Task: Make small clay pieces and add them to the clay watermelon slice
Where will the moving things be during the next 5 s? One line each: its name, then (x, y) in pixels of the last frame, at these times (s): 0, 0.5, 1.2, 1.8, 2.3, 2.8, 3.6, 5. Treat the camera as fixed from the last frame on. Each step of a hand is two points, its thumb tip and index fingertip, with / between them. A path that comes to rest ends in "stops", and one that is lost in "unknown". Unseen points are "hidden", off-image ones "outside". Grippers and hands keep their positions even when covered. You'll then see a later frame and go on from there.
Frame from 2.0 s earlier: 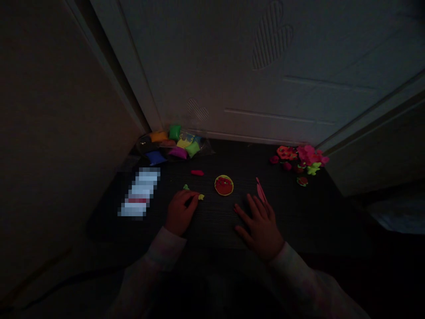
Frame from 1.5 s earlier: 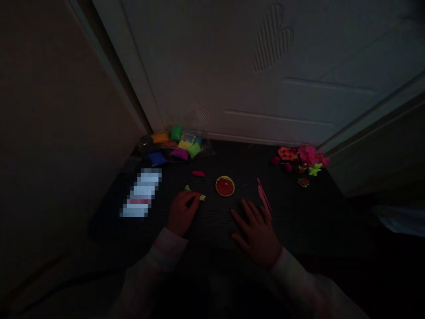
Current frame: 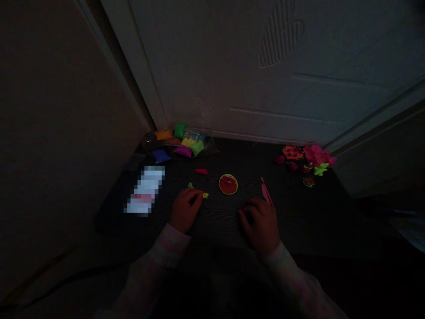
right hand: (242, 211)/(243, 212) (239, 213)/(240, 213) (233, 229)/(235, 209) (234, 227)/(236, 207) (232, 230)/(233, 209) (232, 230)/(232, 210) (239, 224)/(239, 205) (249, 221)/(243, 208)

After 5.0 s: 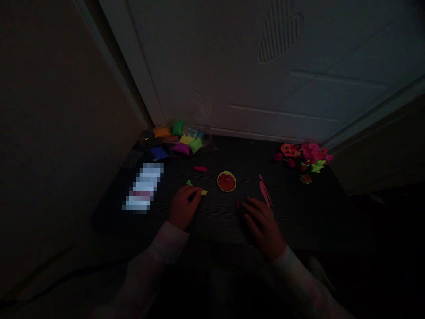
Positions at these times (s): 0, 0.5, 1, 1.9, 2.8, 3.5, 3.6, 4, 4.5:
thin red clay strip: (238, 204) (237, 204) (232, 207) (234, 204) (241, 207) (226, 210) stops
left hand: (201, 192)/(203, 190) (200, 191)/(202, 190) (200, 191)/(202, 190) (200, 192)/(202, 190) (200, 192)/(202, 191) (200, 191)/(202, 191) (199, 192)/(202, 191) (224, 215)/(226, 210) (225, 212)/(227, 211)
right hand: (247, 217)/(241, 205) (237, 208)/(241, 206) (236, 216)/(234, 207) (237, 227)/(232, 207) (243, 213)/(242, 205) (229, 212)/(228, 210) stops

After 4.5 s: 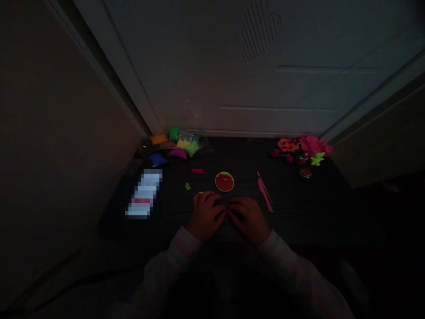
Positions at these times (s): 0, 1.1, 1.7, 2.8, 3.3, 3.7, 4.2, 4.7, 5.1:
right hand: (230, 213)/(228, 210) (230, 213)/(228, 210) (231, 214)/(230, 211) (234, 214)/(232, 212) (230, 214)/(228, 210) (230, 214)/(228, 210) (232, 223)/(225, 212) (234, 224)/(228, 211) (236, 223)/(231, 211)

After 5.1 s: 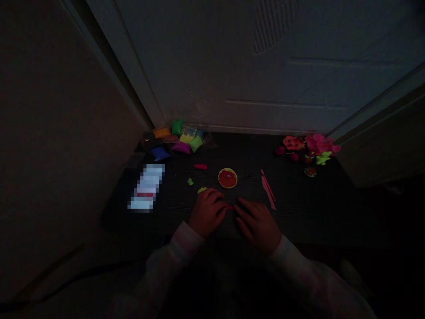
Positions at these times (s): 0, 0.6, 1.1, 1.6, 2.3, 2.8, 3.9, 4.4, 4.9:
left hand: (225, 208)/(227, 208) (225, 208)/(227, 207) (225, 207)/(227, 207) (230, 218)/(233, 209) (226, 218)/(232, 208) stops

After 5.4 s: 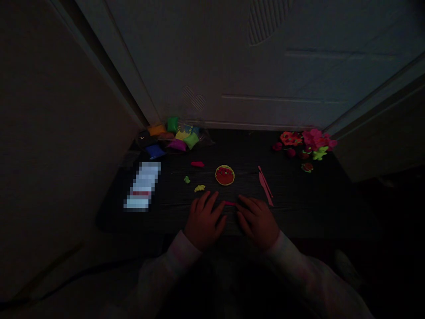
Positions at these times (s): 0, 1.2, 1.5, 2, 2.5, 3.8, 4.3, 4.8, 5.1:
right hand: (239, 214)/(234, 206) (233, 217)/(228, 204) (233, 217)/(228, 204) (233, 217)/(228, 203) (234, 218)/(228, 205) (244, 221)/(235, 211) (236, 219)/(230, 206) stops

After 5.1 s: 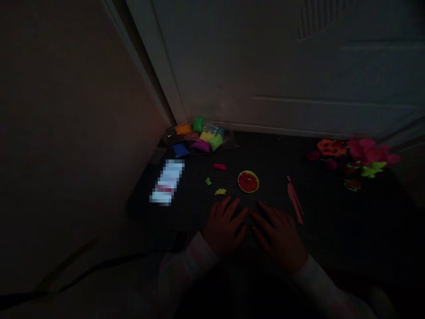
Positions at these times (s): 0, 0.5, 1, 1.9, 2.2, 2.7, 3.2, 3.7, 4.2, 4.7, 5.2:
right hand: (255, 228)/(250, 213) (255, 228)/(250, 213) (260, 227)/(254, 214) (259, 226)/(254, 213) (255, 227)/(250, 212) (256, 227)/(249, 211) (255, 226)/(249, 213) (256, 226)/(250, 213) (261, 224)/(257, 212) (261, 217)/(258, 213) (261, 212)/(257, 207)

